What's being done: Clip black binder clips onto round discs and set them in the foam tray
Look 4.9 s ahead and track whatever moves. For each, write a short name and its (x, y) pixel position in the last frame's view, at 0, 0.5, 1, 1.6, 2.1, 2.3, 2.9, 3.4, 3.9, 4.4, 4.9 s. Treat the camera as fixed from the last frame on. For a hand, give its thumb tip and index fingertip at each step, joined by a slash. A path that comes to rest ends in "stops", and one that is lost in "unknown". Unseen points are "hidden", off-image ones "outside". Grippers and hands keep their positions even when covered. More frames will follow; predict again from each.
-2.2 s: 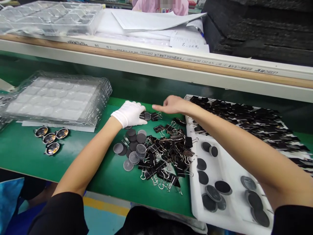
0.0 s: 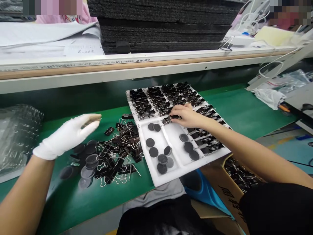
round case with copper interior: hidden hidden outside outside outside outside (91, 131) (94, 134) stops
black round disc: (188, 146) (184, 139) hidden hidden hidden hidden hidden hidden hidden hidden hidden
dark grey round disc: hidden hidden hidden hidden hidden hidden hidden hidden (90, 148) (93, 129) (89, 115)
left hand: (98, 122)/(100, 117) (66, 125)/(70, 119) (47, 152)/(51, 139) (52, 199)/(39, 183) (2, 191)/outside (20, 183)/outside (93, 131)/(94, 130) (74, 146)/(77, 136) (93, 150)/(90, 146) (98, 131)/(94, 128) (85, 114)/(87, 123)
right hand: (171, 118)/(169, 117) (186, 137)/(181, 140) unknown

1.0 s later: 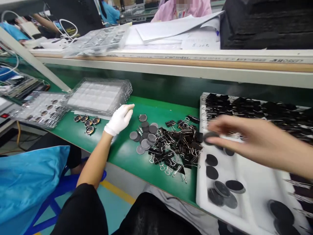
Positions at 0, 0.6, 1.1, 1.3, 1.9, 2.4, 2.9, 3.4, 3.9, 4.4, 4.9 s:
round case with copper interior: (96, 121) (96, 121) (96, 121) (105, 121) (160, 113) (161, 117) (161, 117) (161, 117) (161, 117) (159, 117) (156, 114)
dark grey round disc: hidden hidden hidden hidden hidden hidden (153, 126) (160, 113) (166, 100) (161, 116) (157, 113)
black binder clip: (171, 123) (171, 123) (171, 123) (171, 123) (171, 123) (171, 123) (171, 123) (171, 123) (168, 120) (165, 118) (163, 115)
left hand: (133, 114)/(136, 106) (123, 143)/(120, 129) (107, 122)/(98, 119) (114, 123)/(104, 116) (159, 114)/(159, 113) (143, 118)/(146, 112) (155, 129)/(153, 124) (164, 116)/(161, 112) (165, 99)/(160, 106) (160, 108)/(157, 109) (158, 119)/(158, 112)

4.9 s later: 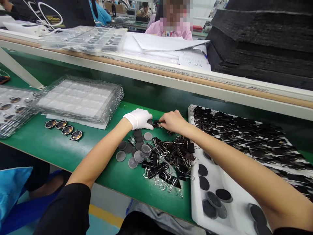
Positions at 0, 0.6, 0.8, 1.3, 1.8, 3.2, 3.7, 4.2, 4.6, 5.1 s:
round case with copper interior: (150, 123) (149, 122) (149, 121) (152, 120) (150, 119) (154, 121) (158, 120) stops
dark grey round disc: (150, 121) (149, 121) (149, 120) (152, 119) (150, 118) (154, 120) (158, 120) stops
black binder clip: (156, 124) (157, 121) (157, 122) (157, 122) (155, 118) (150, 119) (154, 120) stops
black binder clip: hidden hidden hidden hidden (172, 130) (162, 123) stops
left hand: (152, 128)/(151, 120) (149, 126)/(148, 121) (150, 125)/(147, 121) (153, 124)/(154, 117) (155, 124)/(149, 118) (153, 125)/(150, 118) (156, 125)/(153, 118) (159, 125)/(156, 118) (158, 125)/(160, 119) (158, 125)/(160, 117)
right hand: (160, 125)/(160, 125) (158, 103)/(159, 106) (157, 102)/(160, 105) (160, 105)/(161, 107) (159, 105)/(161, 106) (165, 103)/(165, 106) (169, 105)/(167, 108) stops

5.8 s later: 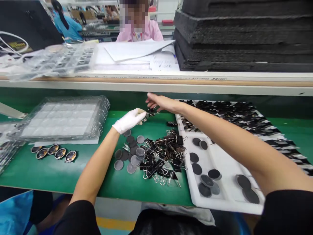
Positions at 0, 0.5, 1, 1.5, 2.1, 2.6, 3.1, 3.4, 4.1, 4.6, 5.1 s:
round case with copper interior: (148, 114) (196, 146) (228, 143) (226, 143) (227, 147) hidden hidden hidden hidden hidden hidden
dark grey round disc: (148, 113) (197, 145) (229, 142) (226, 142) (227, 146) hidden hidden hidden hidden hidden hidden
black binder clip: (144, 116) (188, 142) (220, 143) (220, 145) (221, 148) hidden hidden hidden hidden hidden hidden
black binder clip: (153, 110) (207, 146) (238, 143) (236, 144) (234, 147) hidden hidden hidden hidden hidden hidden
round case capped with grey disc: (127, 133) (127, 133) (127, 133) (127, 133) (127, 133) (135, 127) (142, 125) (141, 124) (142, 127) (143, 128) (145, 127)
black binder clip: hidden hidden hidden hidden (173, 125) (173, 125) (163, 122) (150, 123) (150, 126) stops
left hand: (147, 114)/(147, 116) (192, 147)/(176, 149) (232, 150)/(214, 141) (230, 149)/(215, 143) (140, 124)/(135, 119) (138, 132)/(136, 124) (146, 128)/(140, 124) (145, 129)/(141, 121) (145, 131)/(141, 126) (147, 132)/(141, 128) (149, 130)/(143, 126)
right hand: (149, 100)/(147, 105) (214, 151)/(204, 140) (249, 187)/(245, 178) (245, 187)/(239, 175) unknown

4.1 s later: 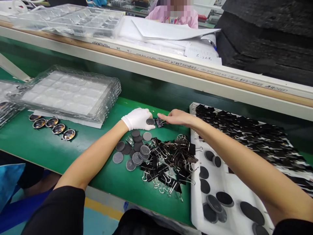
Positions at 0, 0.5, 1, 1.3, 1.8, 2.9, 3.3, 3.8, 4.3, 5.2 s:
round case capped with grey disc: (151, 121) (151, 123) (153, 122) (155, 122) (153, 121) (151, 120) (149, 118) (151, 119) (154, 119) (165, 109)
black binder clip: (159, 123) (159, 123) (160, 123) (160, 123) (156, 117) (146, 117) (144, 116) (146, 117) (148, 117) (157, 111)
black binder clip: hidden hidden hidden hidden (155, 143) (159, 124) (160, 120) (160, 122) (160, 122) (175, 108)
left hand: (153, 127)/(149, 120) (154, 129)/(149, 122) (158, 128)/(151, 121) (159, 128)/(151, 122) (157, 117)/(157, 110) (146, 124)/(148, 114) (144, 122)/(146, 113) (146, 123)/(148, 114) (149, 123)/(151, 113) (161, 104)/(156, 120)
right hand: (158, 114)/(166, 121) (159, 103)/(158, 104) (163, 103)/(160, 105) (162, 103)/(160, 105) (154, 139)/(162, 140) (162, 106)/(163, 108) (157, 123)/(164, 125) (163, 99)/(163, 103) (165, 103)/(164, 103) (177, 98)/(168, 105)

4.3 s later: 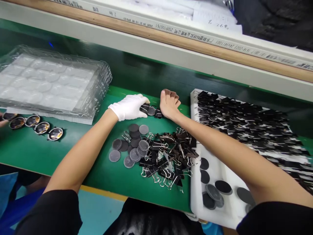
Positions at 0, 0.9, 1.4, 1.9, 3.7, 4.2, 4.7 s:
round case capped with grey disc: (151, 111) (165, 100) (225, 187) (248, 166) hidden hidden hidden
black binder clip: (145, 108) (156, 103) (213, 181) hidden hidden hidden hidden
black binder clip: (158, 114) (177, 98) (227, 187) (255, 168) hidden hidden hidden
round case with copper interior: hidden hidden (108, 181) (108, 181) (108, 181) (109, 170) (179, 190)
left hand: (146, 115)/(147, 104) (160, 94)/(154, 113) (211, 186)/(203, 172) (249, 173)/(237, 164) (89, 143)/(85, 130) (107, 159)/(101, 146) (141, 152)/(133, 138)
right hand: (163, 92)/(162, 91) (179, 86)/(168, 94) (252, 206)/(251, 192) (259, 198)/(263, 192) unknown

